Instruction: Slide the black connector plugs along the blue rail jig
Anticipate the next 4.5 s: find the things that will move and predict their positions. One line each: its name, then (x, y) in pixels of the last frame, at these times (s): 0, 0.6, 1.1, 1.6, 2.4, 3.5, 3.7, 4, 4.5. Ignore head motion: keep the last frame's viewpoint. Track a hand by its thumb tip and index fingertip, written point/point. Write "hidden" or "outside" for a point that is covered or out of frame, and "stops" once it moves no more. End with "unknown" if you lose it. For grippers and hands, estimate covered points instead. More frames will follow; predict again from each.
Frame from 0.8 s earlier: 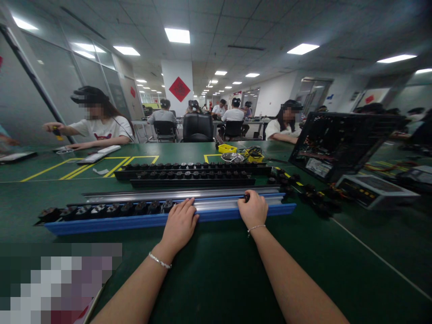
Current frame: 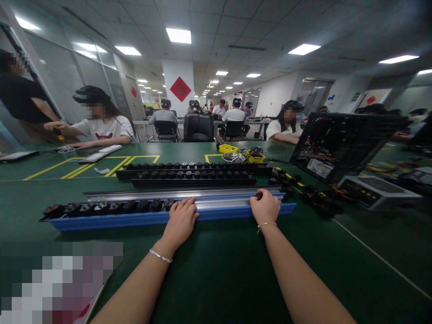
black connector plug: (259, 196) (267, 197) (277, 196) (284, 196) (288, 197) (288, 196) (288, 197) (288, 197) (296, 197)
right hand: (257, 198)/(257, 192) (263, 198)/(265, 191) (274, 197)/(276, 190) (279, 197)/(283, 191) (283, 197)/(286, 192) (282, 196)/(290, 191) (280, 195)/(286, 193) (281, 195)/(285, 193) (288, 196)/(292, 195)

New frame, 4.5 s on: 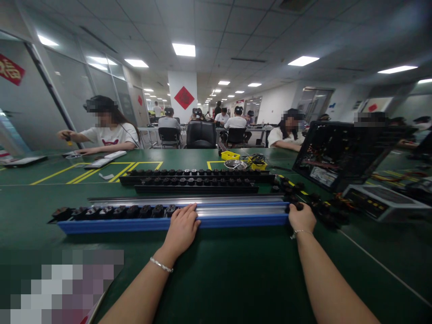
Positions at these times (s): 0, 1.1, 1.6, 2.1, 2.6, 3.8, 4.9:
black connector plug: (298, 206) (308, 211) (309, 215) (307, 218) stops
black connector plug: (171, 211) (171, 211) (171, 211) (173, 211) (175, 210) (179, 209) (180, 209)
left hand: (197, 220)/(198, 220) (197, 220)/(197, 219) (192, 217)/(196, 214) (179, 213)/(178, 203) (176, 213)/(181, 205) (178, 212)/(181, 204) (180, 212)/(176, 204)
right hand: (291, 205)/(295, 204) (299, 209)/(305, 206) (302, 215)/(309, 210) (258, 206)/(256, 198) (257, 207)/(252, 202) stops

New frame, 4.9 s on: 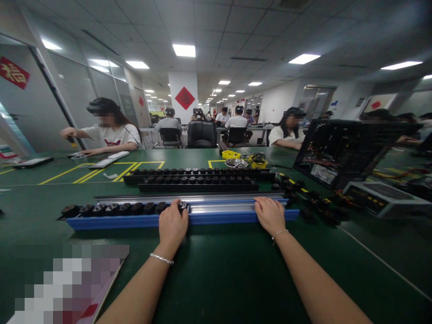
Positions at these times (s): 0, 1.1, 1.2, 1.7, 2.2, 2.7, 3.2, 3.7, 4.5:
black connector plug: (183, 206) (185, 206) (186, 206) (189, 206) (191, 206) (193, 207) (193, 207) (193, 206) (197, 207)
left hand: (183, 209)/(179, 201) (184, 209)/(182, 202) (185, 209)/(182, 202) (187, 209)/(187, 204) (189, 209)/(188, 204) (190, 209)/(189, 204) (191, 209)/(187, 207) (191, 209)/(189, 210) (193, 209)/(192, 211)

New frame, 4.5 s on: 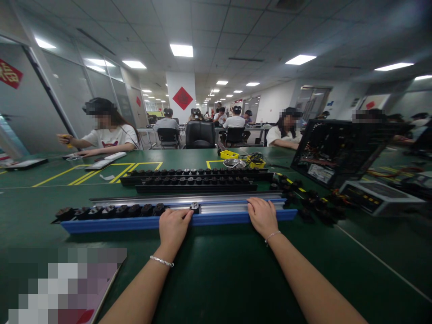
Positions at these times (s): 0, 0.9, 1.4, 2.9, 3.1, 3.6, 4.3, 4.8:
black connector plug: (195, 208) (204, 207) (208, 207) (218, 206) (221, 206) (225, 206) (230, 205) (234, 204)
left hand: (191, 211)/(191, 212) (200, 215)/(201, 211) (201, 220)/(204, 212) (201, 220)/(203, 207) stops
right hand: (250, 205)/(247, 201) (231, 209)/(227, 202) (208, 210)/(207, 199) (218, 207)/(217, 201) (220, 207)/(219, 201) (223, 208)/(224, 201) (228, 207)/(230, 199) (233, 206)/(232, 199)

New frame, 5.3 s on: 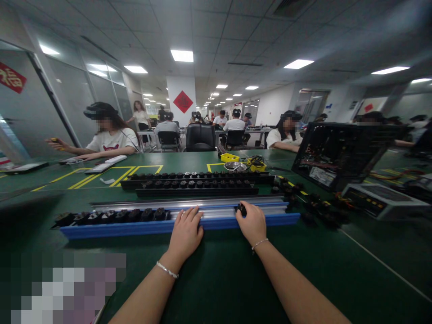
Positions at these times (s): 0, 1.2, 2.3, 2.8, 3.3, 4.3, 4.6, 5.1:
black connector plug: (242, 209) (247, 208) (258, 207) (262, 207) (264, 206) (270, 207) (270, 207) (274, 207)
right hand: (240, 210)/(240, 203) (244, 209)/(246, 203) (255, 208)/(256, 202) (259, 207)/(261, 202) (261, 207)/(262, 202) (265, 208)/(269, 202) (266, 208)/(269, 202) (269, 207)/(272, 202)

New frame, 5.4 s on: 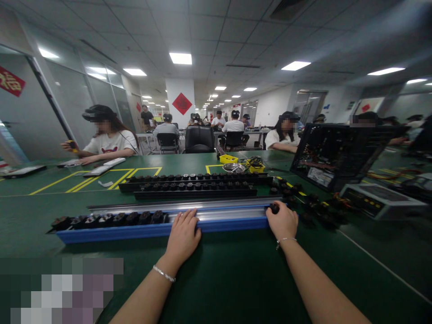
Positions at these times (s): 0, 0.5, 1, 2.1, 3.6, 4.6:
black connector plug: (275, 208) (281, 208) (285, 209) (293, 208) (301, 209) (307, 213)
left hand: (197, 228)/(201, 223) (198, 228)/(200, 222) (198, 227)/(200, 223) (198, 227)/(200, 223) (198, 228)/(200, 224) (190, 220)/(190, 212)
right hand: (270, 208)/(273, 204) (276, 208)/(280, 204) (279, 208)/(285, 204) (286, 207)/(293, 204) (294, 207)/(300, 204) (304, 215)/(308, 209)

